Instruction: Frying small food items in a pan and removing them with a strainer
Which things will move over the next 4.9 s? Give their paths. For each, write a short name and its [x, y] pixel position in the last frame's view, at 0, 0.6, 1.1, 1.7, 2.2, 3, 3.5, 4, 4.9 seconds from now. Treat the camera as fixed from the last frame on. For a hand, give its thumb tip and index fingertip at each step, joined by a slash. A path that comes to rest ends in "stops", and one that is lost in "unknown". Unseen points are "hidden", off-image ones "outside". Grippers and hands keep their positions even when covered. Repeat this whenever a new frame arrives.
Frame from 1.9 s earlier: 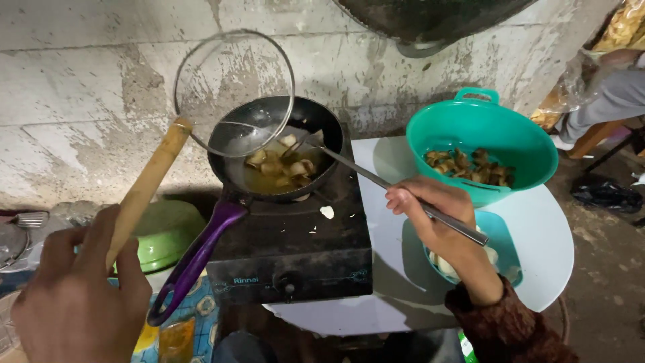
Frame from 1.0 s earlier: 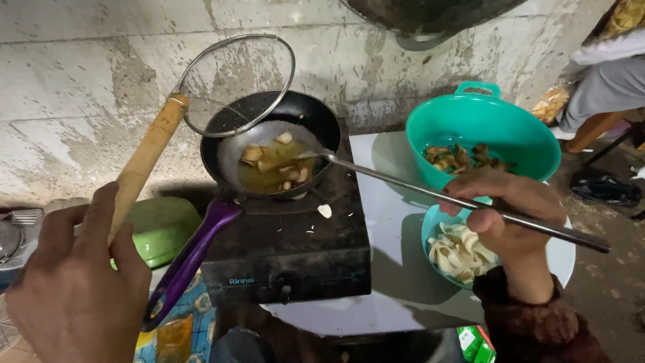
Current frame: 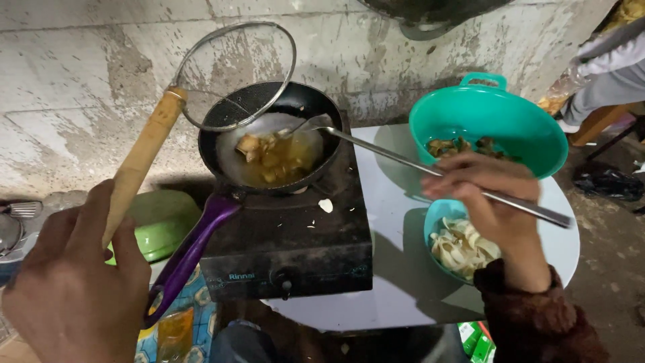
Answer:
wire mesh strainer with wooden handle: [176, 96] [185, 106] [184, 96] [192, 112] [209, 143] [210, 111] [206, 139] [217, 148] [193, 120]
long metal slotted spatula: [413, 164] [422, 194] [395, 184] [396, 183] [385, 171] [400, 167] [399, 171] [400, 176] [420, 176]
batch of golden fried chips: [270, 154] [267, 155] [266, 145] [273, 152] [278, 161] [284, 161] [288, 164] [293, 165] [287, 165]
left hand: [118, 221]/[106, 184] [125, 222]/[116, 187] [128, 212]/[123, 180] [139, 217]/[130, 179] [153, 217]/[148, 190] [107, 172]/[71, 171] [103, 180]/[104, 168] [143, 177]/[125, 177] [112, 187]/[105, 174]
right hand: [455, 188]/[430, 191] [472, 215]/[439, 209] [416, 194]/[405, 191] [415, 193]/[405, 193] [409, 188]/[402, 182] [431, 180]/[421, 177] [427, 184]/[419, 180] [426, 189]/[419, 187] [461, 198]/[447, 194]

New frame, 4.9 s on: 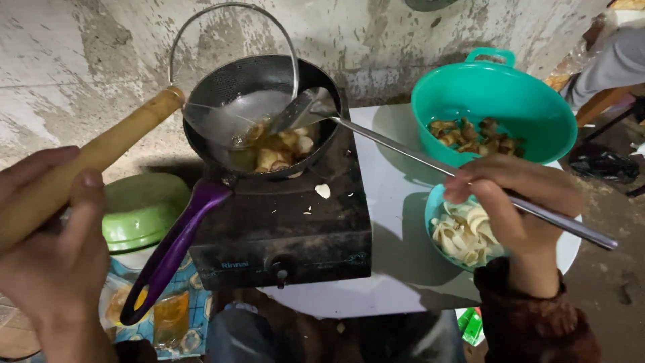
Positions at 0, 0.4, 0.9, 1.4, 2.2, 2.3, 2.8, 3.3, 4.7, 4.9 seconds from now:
wire mesh strainer with wooden handle: [174, 97] [169, 101] [170, 103] [164, 89] [165, 95] [162, 96] [182, 113] [205, 130] [211, 148] [212, 147]
long metal slotted spatula: [428, 160] [446, 182] [429, 185] [408, 178] [412, 180] [414, 178] [414, 161] [412, 154] [400, 148] [398, 146]
batch of golden fried chips: [281, 147] [277, 146] [279, 147] [275, 141] [281, 139] [280, 137] [293, 148] [311, 139] [304, 140] [306, 139]
left hand: [84, 173]/[75, 158] [63, 175]/[61, 155] [63, 167]/[59, 148] [74, 168]/[74, 147] [76, 164]/[73, 146] [67, 164]/[72, 147] [62, 155]/[64, 142] [86, 152]/[101, 159] [82, 152]/[106, 184] [82, 147]/[101, 180]
right hand: [474, 184]/[457, 180] [509, 190]/[476, 189] [462, 192]/[454, 188] [427, 204]/[414, 194] [448, 210]/[424, 194] [451, 208]/[425, 192] [464, 203]/[435, 186] [466, 198]/[437, 179] [449, 187]/[431, 187] [442, 183]/[423, 182]

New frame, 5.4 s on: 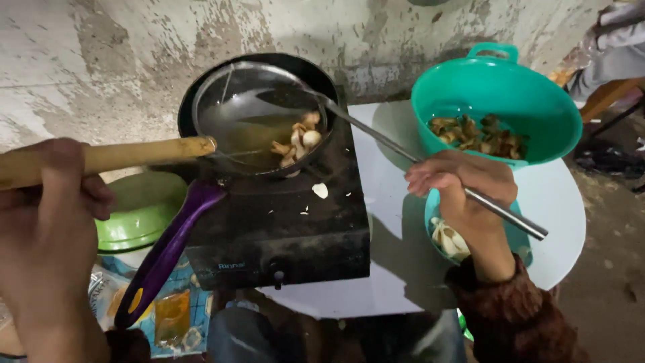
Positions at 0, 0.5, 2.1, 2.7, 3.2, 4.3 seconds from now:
wire mesh strainer with wooden handle: [207, 145] [215, 152] [207, 144] [203, 143] [202, 146] [192, 136]
long metal slotted spatula: [393, 145] [400, 141] [395, 146] [388, 142] [391, 142] [404, 134]
batch of golden fried chips: [300, 139] [307, 134] [289, 114] [285, 115] [284, 118] [280, 103]
left hand: [66, 142]/[85, 160] [48, 127]/[86, 166] [33, 127]/[81, 153] [32, 129]/[87, 157] [33, 132]/[79, 155] [6, 136]/[58, 159]
right hand: [438, 176]/[427, 188] [454, 182]/[440, 185] [440, 182]/[426, 188] [437, 176]/[422, 187] [443, 202]/[429, 177] [467, 200]/[439, 174]

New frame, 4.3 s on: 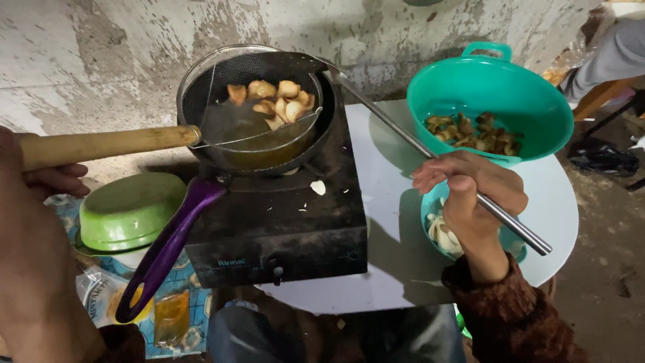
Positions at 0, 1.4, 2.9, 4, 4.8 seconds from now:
wire mesh strainer with wooden handle: [190, 135] [203, 138] [266, 119] [416, 103] [461, 112]
long metal slotted spatula: [399, 131] [412, 141] [476, 140] outside outside
batch of golden fried chips: [277, 102] [293, 104] [356, 90] [502, 91] [543, 107]
left hand: [7, 136]/[58, 159] [7, 125]/[61, 154] [87, 96]/[135, 116] [305, 54]/[321, 77] [377, 68]/[382, 111]
right hand: [461, 195]/[434, 170] [462, 172]/[434, 182] [524, 172]/[488, 185] outside outside

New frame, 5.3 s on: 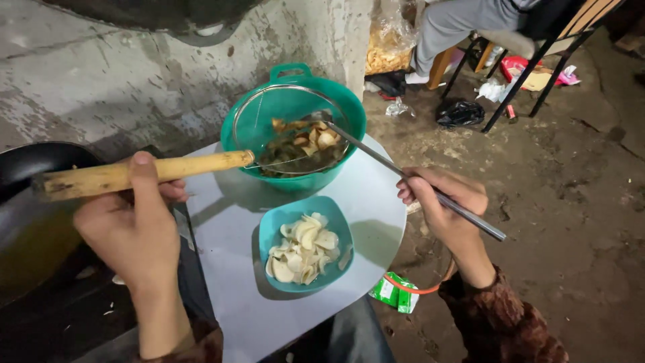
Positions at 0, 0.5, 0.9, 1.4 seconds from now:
wire mesh strainer with wooden handle: [246, 158] [253, 156] [259, 158] [263, 160]
left hand: [141, 156]/[177, 188] [182, 160]/[196, 176] [216, 177]/[215, 173] [231, 173]/[233, 173]

